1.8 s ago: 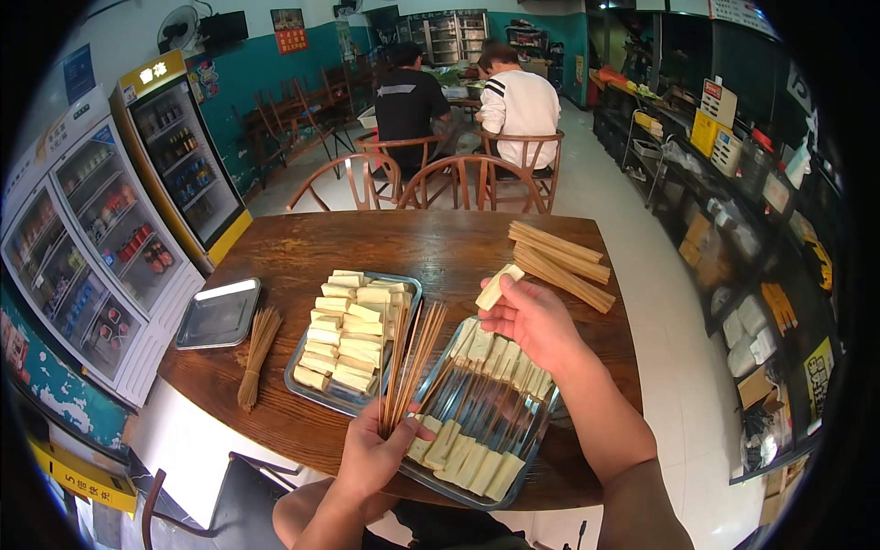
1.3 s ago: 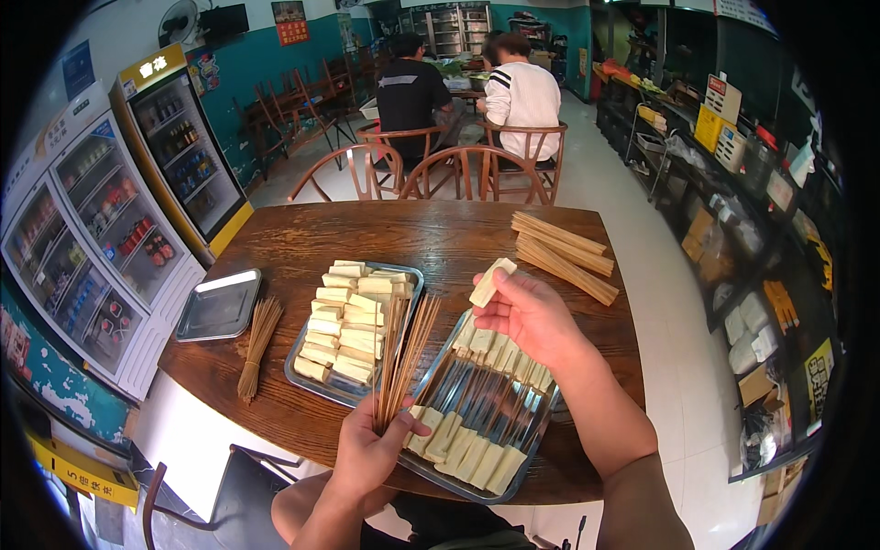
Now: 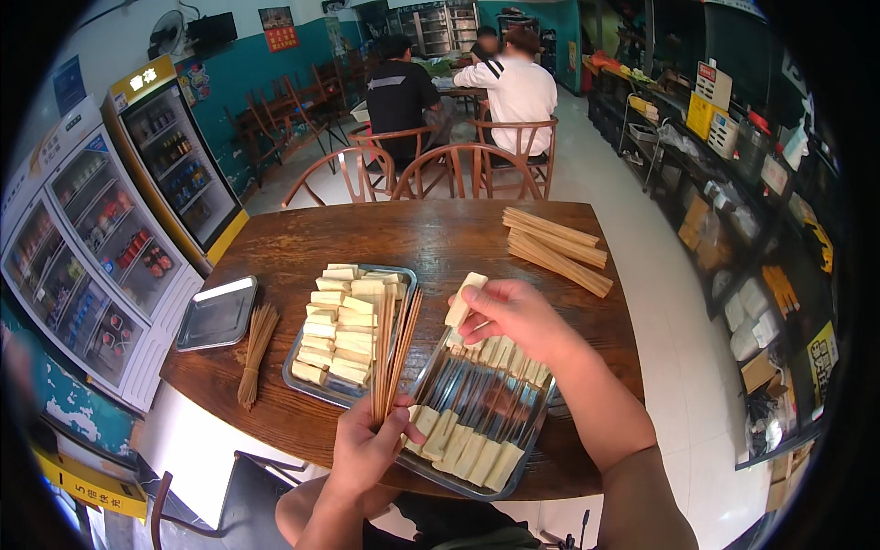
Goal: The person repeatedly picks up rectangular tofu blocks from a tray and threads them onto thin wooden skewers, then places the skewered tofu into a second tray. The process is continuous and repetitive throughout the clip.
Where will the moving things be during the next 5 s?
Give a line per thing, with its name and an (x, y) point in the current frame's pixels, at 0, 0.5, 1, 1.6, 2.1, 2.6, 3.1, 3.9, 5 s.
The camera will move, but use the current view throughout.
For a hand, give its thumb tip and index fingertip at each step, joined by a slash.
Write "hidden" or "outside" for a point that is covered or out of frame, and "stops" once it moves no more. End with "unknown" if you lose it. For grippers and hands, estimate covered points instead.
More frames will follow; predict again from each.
bunch of thin wooden skewers: (390, 359) (470, 364) (335, 364) (281, 380) (305, 377) (386, 378) (377, 379) (375, 378) (386, 375)
rectangular tofu block: hidden hidden hidden (368, 294) (403, 277) (453, 289) (445, 292) (424, 325) (448, 309)
left hand: (403, 410)/(408, 403) (455, 406)/(448, 401) (347, 400)/(351, 407) (304, 405)/(315, 401) (336, 409)/(332, 406) (397, 428)/(396, 417) (391, 427)/(391, 419) (392, 424)/(391, 415) (399, 423)/(408, 412)
right hand: (467, 289)/(454, 304) (519, 263)/(531, 285) (509, 286)/(510, 290) (368, 308)/(379, 293) (410, 269)/(402, 278) (462, 283)/(447, 289) (453, 288)/(440, 293) (441, 301)/(425, 307) (462, 288)/(451, 296)

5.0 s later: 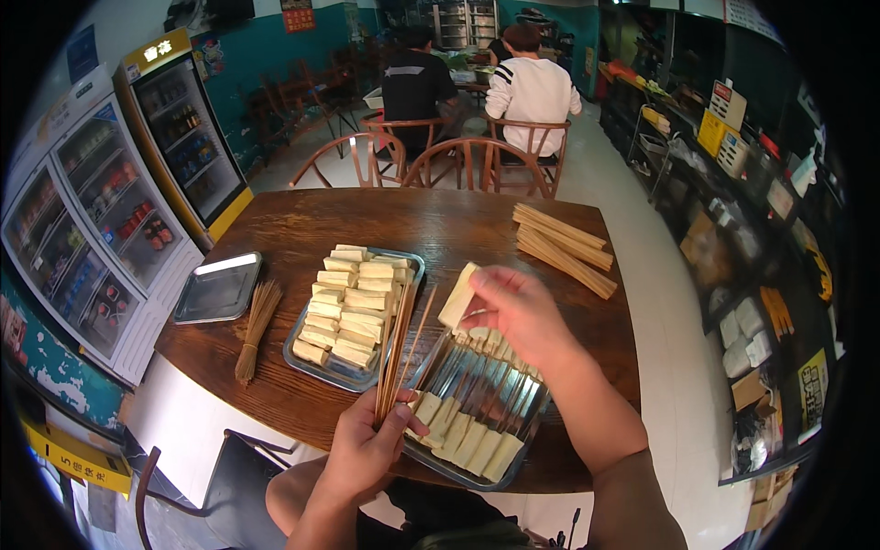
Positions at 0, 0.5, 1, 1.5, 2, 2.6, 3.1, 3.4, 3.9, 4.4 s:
bunch of thin wooden skewers: (393, 357) (475, 349) (496, 365) (508, 335) (500, 332) (255, 376) (272, 372) (271, 373) (270, 389) (379, 384)
rectangular tofu block: (461, 296) (509, 339) hidden hidden hidden hidden hidden hidden hidden hidden
rectangular tofu block: hidden hidden (309, 353) (309, 353) (309, 353) (309, 353) (308, 348) (308, 348) (308, 343) (462, 304)
left hand: (403, 408)/(412, 397) (461, 390)/(458, 394) (477, 401)/(469, 403) (481, 370)/(461, 373) (479, 366)/(458, 370) (289, 397)/(300, 389) (303, 398)/(315, 392) (303, 399)/(314, 393) (312, 395)/(309, 391) (391, 429)/(393, 419)
right hand: (477, 275)/(464, 283) (525, 339)/(525, 331) (515, 365)/(510, 356) (508, 372)/(510, 367) (509, 373)/(509, 363) (344, 350)/(335, 333) (322, 346)/(313, 330) (314, 349)/(304, 341) (315, 350)/(310, 338) (469, 289)/(458, 294)

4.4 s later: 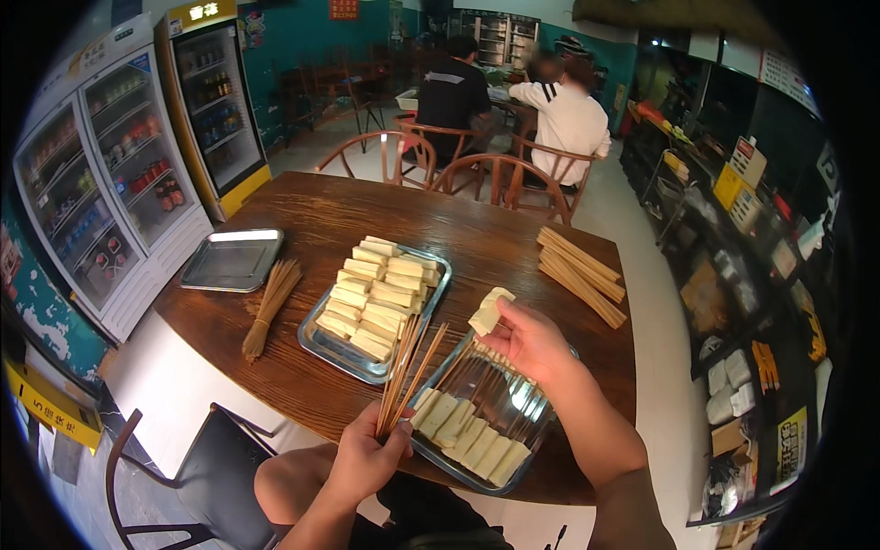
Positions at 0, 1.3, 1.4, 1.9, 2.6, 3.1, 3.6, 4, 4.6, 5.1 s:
bunch of thin wooden skewers: (400, 378) (400, 370) (403, 369) (440, 359) (478, 346) (487, 359) (490, 379) (297, 317) (297, 337) (310, 333)
rectangular tofu block: (491, 312) (474, 333) (472, 337) (509, 316) (536, 343) (538, 354) (538, 354) (538, 354) hidden hidden
rectangular tofu block: hidden hidden hidden hidden hidden hidden hidden hidden (389, 286) (360, 280)
left hand: (406, 425)/(409, 415) (420, 414)/(421, 403) (421, 414)/(423, 402) (446, 411)/(455, 402) (483, 398)/(488, 397) (489, 405)/(493, 404) (483, 412)/(477, 410) (326, 349)/(338, 354) (327, 367)/(338, 365) (339, 366)/(351, 364)
right hand: (501, 299)/(487, 302) (485, 322)/(473, 318) (485, 326)/(471, 322) (527, 301)/(511, 305) (504, 420)/(500, 402) (514, 427)/(511, 401) (530, 417)/(527, 393) (531, 412)/(528, 391) (384, 289)/(381, 276) (365, 288)/(370, 272)

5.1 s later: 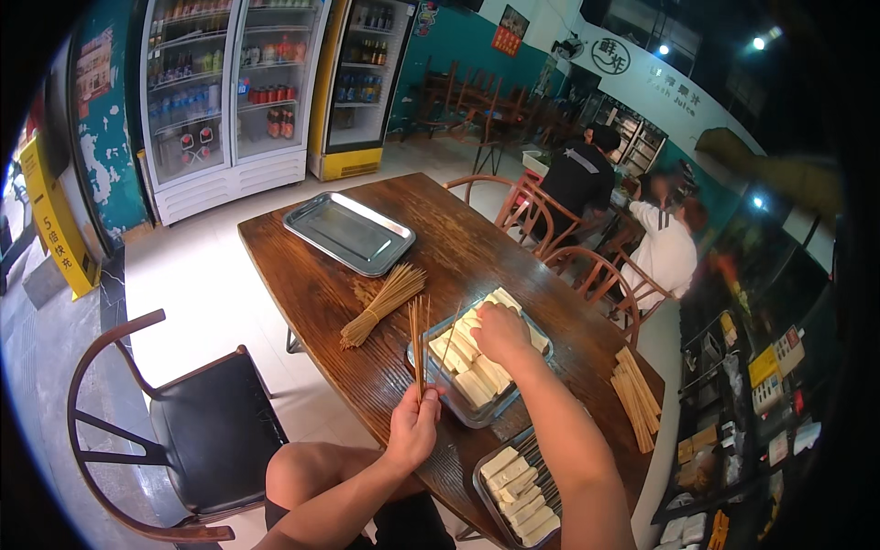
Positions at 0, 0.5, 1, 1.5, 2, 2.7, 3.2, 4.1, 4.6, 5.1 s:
bunch of thin wooden skewers: (418, 349) (416, 347) (446, 346) (547, 451) (540, 456) (549, 453) (552, 453) (582, 482) (569, 501) (380, 330)
rectangular tofu block: (473, 320) (483, 321) (606, 419) (611, 440) (611, 442) (599, 449) (595, 453) (600, 459) (600, 459) hidden
left hand: (432, 393)/(442, 394) (433, 392)/(439, 393) (450, 393)/(457, 393) (525, 475)/(528, 470) (521, 481)/(524, 475) (531, 480)/(536, 474) (531, 477)/(536, 472) (553, 494)/(549, 487) (537, 503)/(538, 491) (396, 370)/(399, 377)
right hand: (475, 330)/(484, 318) (479, 335)/(492, 321) (611, 415)/(601, 412) (627, 440)/(614, 437) (628, 444)/(613, 437) (616, 451)/(604, 439) (617, 452)/(602, 445) (643, 439)/(634, 437) (645, 443)/(638, 440) (593, 427)/(595, 416)

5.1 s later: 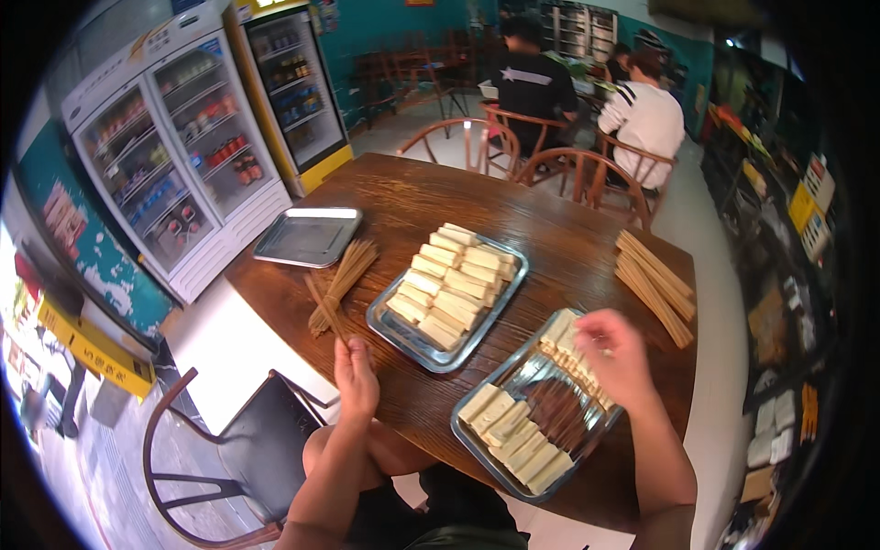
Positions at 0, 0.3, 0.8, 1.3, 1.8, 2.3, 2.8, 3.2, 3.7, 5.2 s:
bunch of thin wooden skewers: (329, 311) (337, 314) (341, 322) (335, 319) (456, 353) (490, 361) (481, 358) (483, 354) (493, 352) (602, 434)
rectangular tofu block: (407, 308) (407, 308) (400, 302) (395, 298) (556, 301) (583, 317) (561, 323) (543, 338) (563, 339) (610, 377)
left hand: (357, 340)/(364, 346) (360, 344)/(365, 350) (364, 347)/(371, 355) (361, 346)/(367, 352) (442, 398)/(447, 394) (469, 407)/(471, 402) (464, 406)/(467, 399) (468, 403)/(470, 397) (480, 412)/(493, 408) (574, 451)/(563, 445)
right hand: (578, 338)/(579, 324) (417, 317)/(414, 289) (407, 310)/(404, 300) (388, 302)/(395, 294) (571, 289)/(555, 292) (600, 305)/(583, 306) (576, 311)/(562, 312) (557, 328)/(545, 322) (577, 332)/(565, 322) (624, 374)/(625, 367)

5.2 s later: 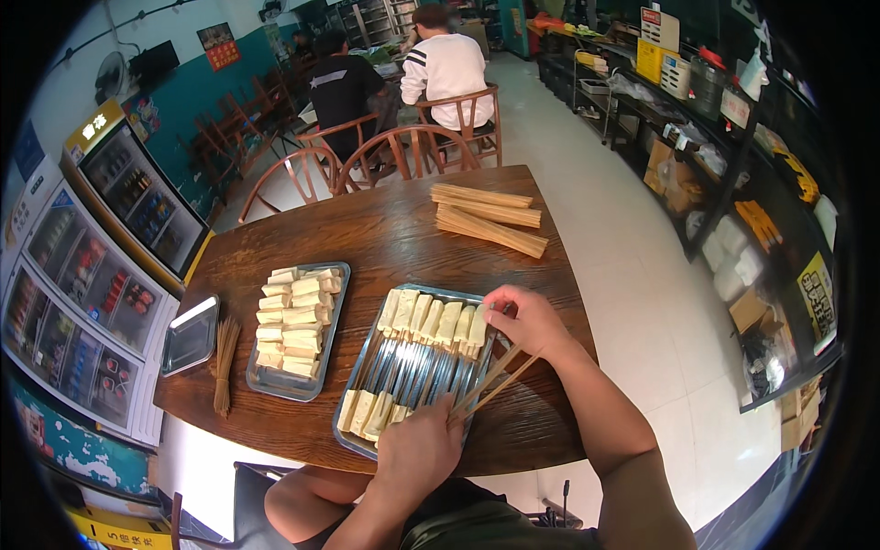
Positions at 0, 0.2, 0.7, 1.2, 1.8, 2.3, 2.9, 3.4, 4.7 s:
bunch of thin wooden skewers: (484, 385) (475, 378) (293, 360) (234, 374) (243, 373) (245, 372) (351, 375) (349, 378) (351, 364)
rectangular tofu block: hidden hidden hidden hidden (283, 310) (279, 305) (415, 285) (408, 290) (396, 323)
left hand: (459, 414)/(450, 412) (461, 417)/(449, 412) (314, 386)/(327, 387) (261, 396)/(270, 392) (266, 393)/(277, 388) (271, 393)/(271, 392) (360, 425)/(363, 418) (360, 428)/(362, 422) (371, 412)/(379, 402)
right hand: (489, 315)/(490, 306) (490, 321)/(490, 307) (501, 325)/(500, 309) (377, 308)/(363, 287) (290, 329)/(285, 312) (274, 301)/(278, 298) (418, 268)/(410, 277) (410, 274)/(403, 282) (399, 307)/(396, 304)

